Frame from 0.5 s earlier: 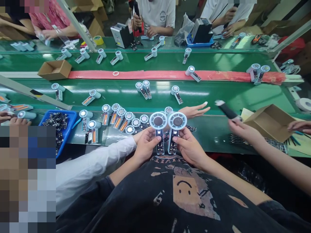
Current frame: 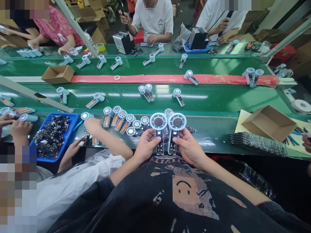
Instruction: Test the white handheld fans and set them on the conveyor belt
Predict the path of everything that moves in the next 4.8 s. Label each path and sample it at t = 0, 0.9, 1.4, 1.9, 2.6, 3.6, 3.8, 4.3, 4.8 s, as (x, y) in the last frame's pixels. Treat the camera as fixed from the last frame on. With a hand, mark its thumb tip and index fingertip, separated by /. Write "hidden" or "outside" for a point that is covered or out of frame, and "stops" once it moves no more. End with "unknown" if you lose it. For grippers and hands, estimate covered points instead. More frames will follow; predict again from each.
white handheld fan: (159, 129) (160, 126) (159, 124) (158, 126) (166, 125) (196, 135) (197, 137) (203, 137) (203, 137)
white handheld fan: (175, 129) (177, 125) (175, 124) (173, 125) (182, 124) (214, 135) (214, 136) (221, 136) (223, 137)
left hand: (161, 137)/(156, 130) (163, 137)/(159, 127) (163, 135)/(158, 126) (161, 137)/(157, 128) (171, 136)/(165, 126) (206, 147)/(195, 137) (208, 149)/(196, 138) (211, 150)/(199, 137) (211, 150)/(197, 137)
right hand: (171, 138)/(174, 129) (172, 136)/(174, 126) (172, 135)/(174, 125) (170, 136)/(172, 126) (180, 136)/(180, 125) (216, 148)/(210, 136) (216, 150)/(211, 138) (221, 149)/(214, 137) (222, 150)/(216, 138)

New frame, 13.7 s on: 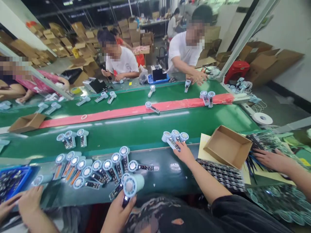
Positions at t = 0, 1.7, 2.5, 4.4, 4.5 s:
white handheld fan: (130, 188) (145, 179) hidden hidden (110, 228)
left hand: (136, 196)/(135, 193) (150, 189)/(142, 186) unknown
right hand: (175, 150)/(175, 143) (174, 210)/(173, 201) (163, 170)/(169, 161) unknown

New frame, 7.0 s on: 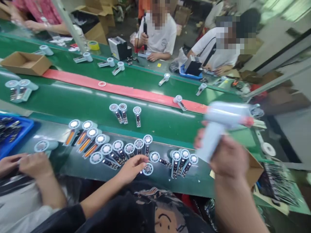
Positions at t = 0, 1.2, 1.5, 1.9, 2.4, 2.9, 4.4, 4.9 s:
white handheld fan: (221, 124) (164, 102) (164, 102) (165, 101) (165, 99) (165, 98) hidden hidden
white handheld fan: (138, 115) (138, 115) (138, 115) (138, 115) (138, 115) (160, 119) (172, 138) (165, 148)
white handheld fan: (123, 113) (123, 113) (123, 113) (123, 113) (123, 113) (123, 113) (154, 145) (146, 142)
left hand: (147, 164)/(148, 161) (137, 163)/(137, 160) (139, 162)/(139, 160) (141, 166)/(141, 164) (142, 158)/(143, 154) (141, 123)/(139, 119) (157, 157)/(156, 150) (150, 158)/(149, 146)
right hand: (219, 137)/(202, 131) (163, 105)/(162, 106) (162, 104)/(162, 105) unknown

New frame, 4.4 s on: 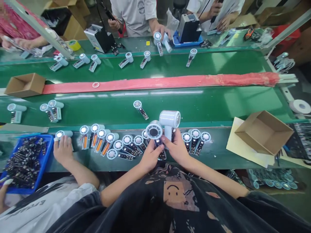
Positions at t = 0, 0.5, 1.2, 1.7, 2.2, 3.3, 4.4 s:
white handheld fan: (169, 124) (164, 129) (164, 135) (163, 129) (163, 124) (165, 125) (162, 126)
white handheld fan: (155, 135) (144, 133) (143, 136) (144, 129) (145, 127) (148, 131) (145, 132)
left hand: (164, 143)/(162, 137) (154, 147)/(152, 135) (150, 150)/(150, 135) (152, 143)/(151, 131) (153, 141)/(151, 131) (155, 144)/(150, 132) (154, 144)/(149, 134)
right hand: (162, 137)/(166, 128) (161, 141)/(163, 126) (158, 146)/(166, 133) (159, 142)/(165, 129) (162, 138)/(164, 126) (164, 138)/(164, 128) (161, 141)/(162, 128)

